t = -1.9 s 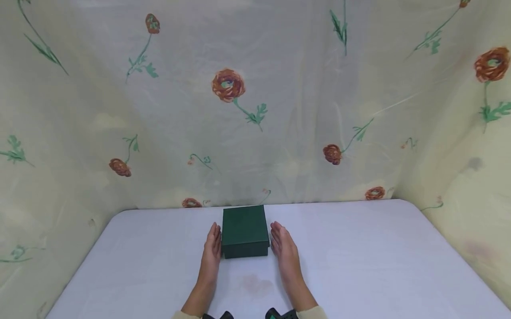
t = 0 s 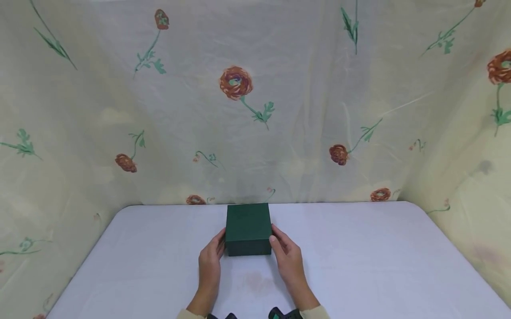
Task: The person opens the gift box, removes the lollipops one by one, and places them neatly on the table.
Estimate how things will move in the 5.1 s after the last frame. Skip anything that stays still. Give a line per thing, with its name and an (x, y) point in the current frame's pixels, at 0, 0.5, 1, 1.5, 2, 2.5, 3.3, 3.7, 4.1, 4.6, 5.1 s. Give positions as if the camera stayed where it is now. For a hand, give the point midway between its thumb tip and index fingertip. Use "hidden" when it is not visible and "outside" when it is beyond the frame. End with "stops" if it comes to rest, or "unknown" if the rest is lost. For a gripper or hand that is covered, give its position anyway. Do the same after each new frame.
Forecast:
dark green gift box lid: (248, 223) (249, 222) (248, 221) (249, 221) (249, 220) (248, 218) (237, 212) (223, 205) (208, 203) (200, 217) (194, 220)
left hand: (229, 226) (233, 227) (232, 226) (233, 225) (233, 225) (232, 223) (220, 215) (206, 210) (191, 209) (179, 207) (176, 209)
right hand: (276, 226) (276, 226) (276, 226) (276, 225) (277, 225) (277, 222) (268, 218) (256, 211) (243, 207) (235, 203) (230, 205)

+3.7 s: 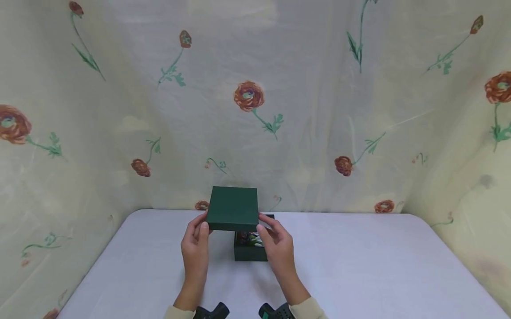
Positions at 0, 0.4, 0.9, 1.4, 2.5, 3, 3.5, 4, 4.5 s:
dark green gift box lid: (233, 208) (220, 206) (211, 219) (205, 222) (194, 232) (195, 236) (196, 239) stops
left hand: (216, 213) (203, 212) (191, 210) (188, 211) (179, 225) (181, 229) stops
right hand: (264, 216) (252, 211) (244, 207) (239, 209) (225, 224) (224, 230) (223, 231) stops

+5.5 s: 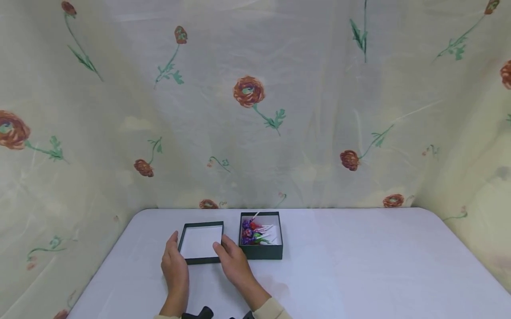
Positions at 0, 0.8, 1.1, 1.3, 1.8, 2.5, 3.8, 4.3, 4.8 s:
left hand: (184, 230) (192, 221) (208, 217) (220, 216) (242, 221) (248, 226) stops
right hand: (228, 232) (236, 221) (247, 216) (253, 214) (259, 212) (260, 212) (254, 221) (252, 229) (251, 232)

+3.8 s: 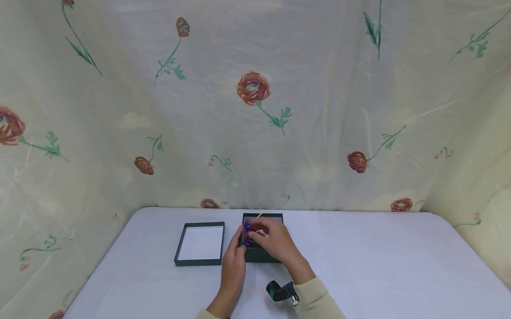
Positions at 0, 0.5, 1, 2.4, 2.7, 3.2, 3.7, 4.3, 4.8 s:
purple-wrapped lollipop: (249, 243) hidden hidden hidden hidden (251, 235) (256, 226) (258, 220) (268, 215)
right hand: (256, 223) (254, 232) (253, 235) (254, 235) (254, 233) (255, 227) (258, 219) (261, 215) (272, 210)

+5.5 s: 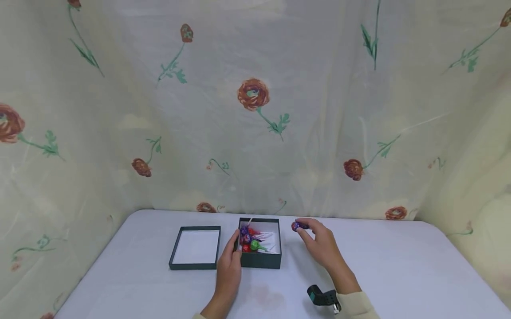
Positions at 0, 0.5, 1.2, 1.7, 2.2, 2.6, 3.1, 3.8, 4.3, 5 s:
purple-wrapped lollipop: (298, 226) (303, 232) (304, 237) (303, 241) stops
right hand: (300, 220) (304, 224) (306, 231) (305, 235) (304, 236) (304, 236) (305, 236) (307, 235) (307, 233) (300, 228)

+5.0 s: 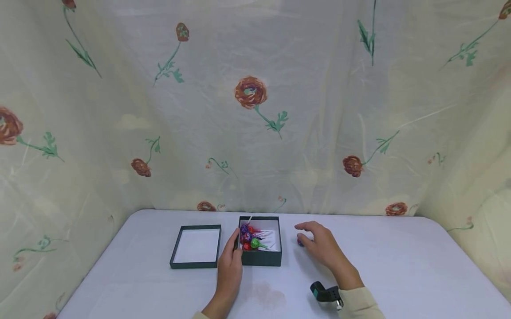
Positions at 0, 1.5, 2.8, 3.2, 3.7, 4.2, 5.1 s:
purple-wrapped lollipop: (248, 237) (248, 237) (249, 235) (249, 235) (248, 236) (250, 233) (259, 222)
right hand: (300, 226) (258, 223) (254, 230) (253, 232) (254, 231) (253, 228) (262, 219)

